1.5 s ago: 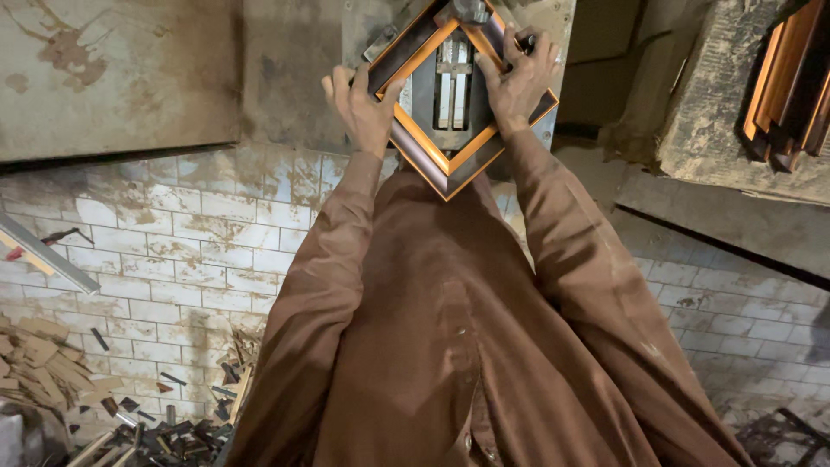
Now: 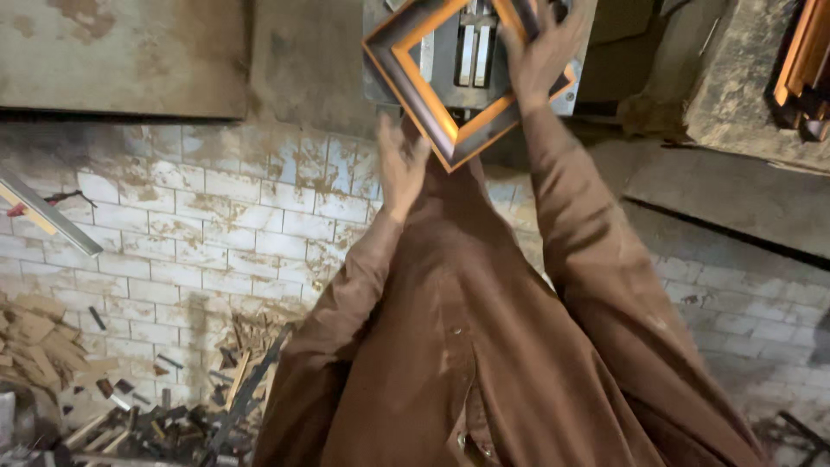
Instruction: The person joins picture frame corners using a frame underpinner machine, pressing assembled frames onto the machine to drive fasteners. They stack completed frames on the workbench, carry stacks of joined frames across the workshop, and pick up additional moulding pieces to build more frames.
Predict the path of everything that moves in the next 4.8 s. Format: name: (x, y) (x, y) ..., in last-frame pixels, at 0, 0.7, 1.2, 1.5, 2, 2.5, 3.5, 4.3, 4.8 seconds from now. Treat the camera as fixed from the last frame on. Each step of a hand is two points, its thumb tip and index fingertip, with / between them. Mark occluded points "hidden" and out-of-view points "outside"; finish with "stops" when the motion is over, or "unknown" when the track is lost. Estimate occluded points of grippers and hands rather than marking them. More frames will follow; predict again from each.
square dark and orange picture frame: (467, 58) (464, 110) (475, 45) (477, 48) (476, 52) (470, 81) stops
left hand: (428, 139)/(382, 112) (401, 106)/(382, 70) (432, 28)/outside (441, 19)/outside (452, 9)/outside (448, 39)/(434, 2) (443, 53)/(425, 11) stops
right hand: (498, 26)/outside (504, 109)/(573, 65) (538, 44)/(593, 32) (522, 36)/(579, 16) (507, 13)/outside unknown

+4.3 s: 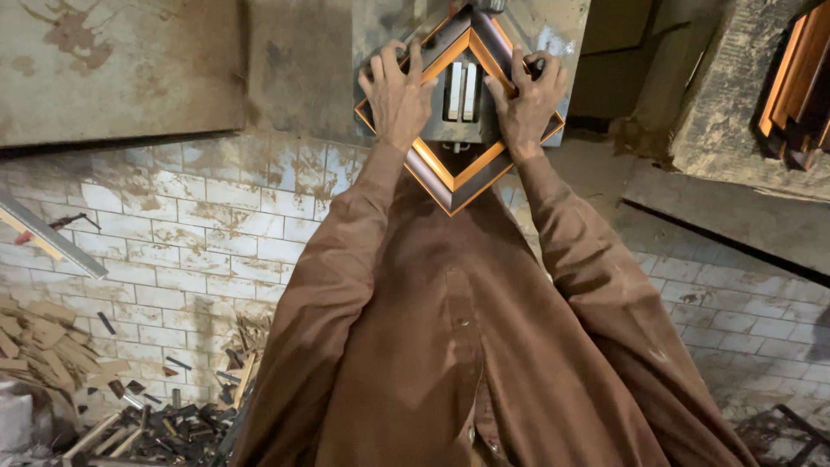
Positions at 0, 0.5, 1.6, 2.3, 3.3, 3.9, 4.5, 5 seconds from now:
square dark and orange picture frame: (460, 110) (461, 107) (461, 82) (460, 80) (473, 72) (466, 83) stops
left hand: (434, 82)/(415, 43) (433, 80)/(415, 40) (420, 62)/(382, 44) (422, 62)/(384, 43) (427, 44)/(395, 37) (429, 63)/(386, 58) (429, 62)/(385, 57) (430, 65)/(383, 45)
right hand: (488, 82)/(515, 49) (485, 76)/(516, 43) (489, 41)/(519, 20) (490, 45)/(522, 11) (523, 62)/(572, 58) (511, 76)/(554, 67) (512, 77)/(554, 68) (508, 67)/(555, 56)

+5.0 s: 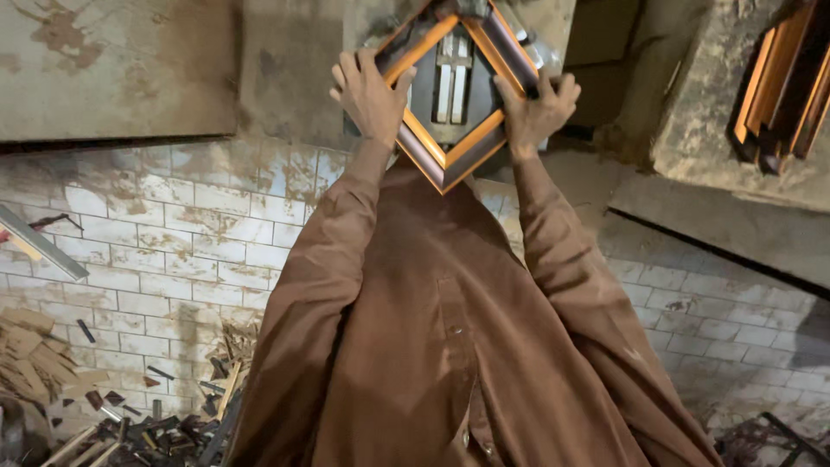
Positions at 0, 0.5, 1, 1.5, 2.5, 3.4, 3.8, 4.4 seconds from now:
square dark and orange picture frame: (450, 88) (441, 114) (685, 36) outside outside stops
bunch of dark and orange moulding pieces: (785, 88) (785, 88) (785, 88) (776, 70) outside outside outside outside
left hand: (417, 73)/(372, 52) (440, 205)/(447, 168) (606, 134)/(654, 107) outside (798, 127)/(804, 39) outside outside outside
right hand: (492, 77)/(537, 67) (484, 143)/(518, 138) (699, 217)/(736, 208) (762, 108)/(774, 97) (771, 98)/(806, 53) outside outside outside

